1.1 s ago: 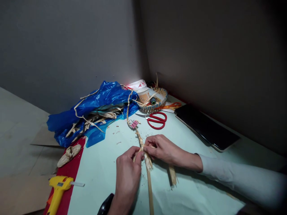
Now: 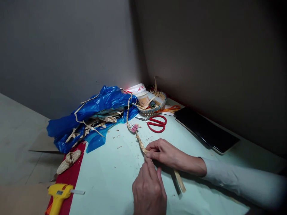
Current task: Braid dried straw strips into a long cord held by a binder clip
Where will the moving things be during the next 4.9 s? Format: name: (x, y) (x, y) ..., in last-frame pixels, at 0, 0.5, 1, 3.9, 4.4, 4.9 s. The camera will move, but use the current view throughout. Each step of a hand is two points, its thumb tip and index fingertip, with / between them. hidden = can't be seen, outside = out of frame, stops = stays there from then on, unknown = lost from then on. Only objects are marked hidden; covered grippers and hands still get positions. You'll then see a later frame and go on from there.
left hand: (154, 169)/(150, 158) (148, 148)/(150, 155) (147, 153)/(145, 167) (133, 145)/(133, 144) (142, 138)/(143, 141) (141, 134)/(142, 136)
right hand: (146, 155)/(152, 160) (143, 154)/(143, 163) (152, 155)/(155, 162) (148, 160)/(150, 169) unknown

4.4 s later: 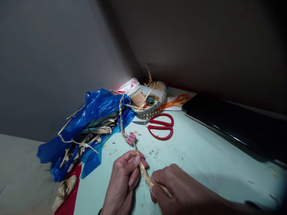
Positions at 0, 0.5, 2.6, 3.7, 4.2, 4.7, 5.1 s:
braided straw cord: (142, 167) (140, 165) (141, 159) (144, 163) (145, 161) (145, 169) (145, 169)
left hand: (142, 154)/(144, 158) (139, 148)/(141, 150) (137, 146)/(135, 151) (140, 150)/(141, 154) (148, 157)/(143, 152) (147, 161)/(143, 154) (148, 159)/(142, 157)

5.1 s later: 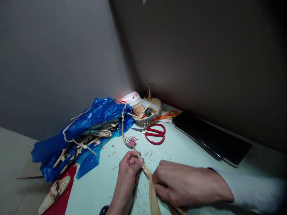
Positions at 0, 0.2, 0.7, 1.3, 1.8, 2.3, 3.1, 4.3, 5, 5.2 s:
braided straw cord: (143, 164) (141, 161) (140, 161) (137, 160) (135, 153) (135, 156) (134, 155) (131, 169) (142, 171) (142, 171)
left hand: (145, 157)/(140, 156) (145, 159)/(140, 158) (144, 157)/(139, 159) (147, 164)/(142, 156) (143, 167)/(137, 155) (138, 153)/(136, 161) (143, 161)/(138, 159) (151, 188)/(147, 188) (134, 193)/(133, 193) (148, 201)/(146, 199)
right hand: (159, 187)/(172, 200) (152, 168)/(153, 171) (166, 208)/(162, 206) (146, 154)/(146, 154) (143, 164)/(138, 156) (142, 162)/(144, 166) (147, 158)/(146, 157) (151, 212)/(153, 195) outside outside

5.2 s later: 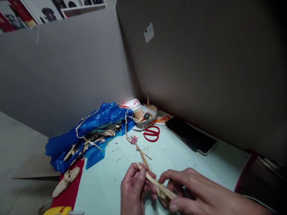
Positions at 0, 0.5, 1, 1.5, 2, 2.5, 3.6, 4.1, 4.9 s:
braided straw cord: (142, 154) (142, 153) (138, 155) (136, 151) (137, 144) (134, 141) (138, 147) stops
dried straw strip: (161, 187) (163, 121) (162, 125) stops
dried straw strip: (166, 191) (166, 191) (151, 179) (159, 155) (142, 154) (147, 148) (162, 127) stops
left hand: (146, 166)/(144, 170) (139, 144)/(134, 144) (138, 148)/(133, 147) (136, 145)/(134, 145) (142, 141)/(141, 146) (145, 143)/(143, 147) (138, 145)/(137, 148) (140, 144)/(137, 147) (140, 145)/(137, 149)
right hand: (173, 199)/(166, 195) (161, 123)/(161, 123) (156, 172)/(158, 171) (146, 137)/(152, 140) (137, 139)/(143, 138) (144, 126)/(148, 128) (140, 150)/(139, 151) (139, 151)/(141, 149) (140, 147)/(142, 151)

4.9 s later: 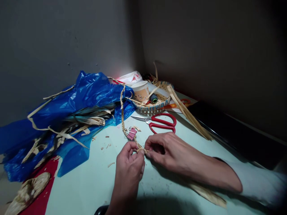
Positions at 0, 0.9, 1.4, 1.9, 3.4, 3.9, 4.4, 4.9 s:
left hand: (147, 146)/(141, 151) (146, 149)/(141, 151) (148, 149)/(142, 149) (150, 151)/(146, 153) (152, 153)/(147, 158) (146, 151)/(142, 159) (148, 153)/(144, 162) (143, 145)/(144, 150)
right hand: (147, 151)/(150, 157) (151, 154)/(149, 156) (152, 153)/(149, 148) (150, 155)/(146, 154) (151, 160)/(157, 163) (150, 160)/(157, 162) (150, 151)/(148, 159) (152, 155)/(149, 166)

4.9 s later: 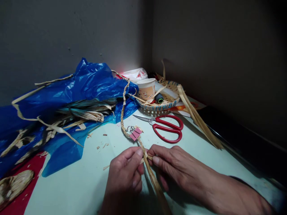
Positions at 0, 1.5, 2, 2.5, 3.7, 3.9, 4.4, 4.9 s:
left hand: (147, 149)/(147, 155) (150, 154)/(148, 157) (153, 153)/(151, 152) (157, 160)/(150, 150) (161, 165)/(154, 167) (155, 166)/(151, 169) (148, 155)/(146, 164) (147, 149)/(141, 156)
right hand: (159, 162)/(153, 175) (151, 155)/(162, 170) (151, 158)/(160, 172) (153, 153)/(160, 161) (153, 156)/(165, 165) (153, 156)/(164, 168) (153, 159)/(163, 171) (159, 160)/(176, 175)

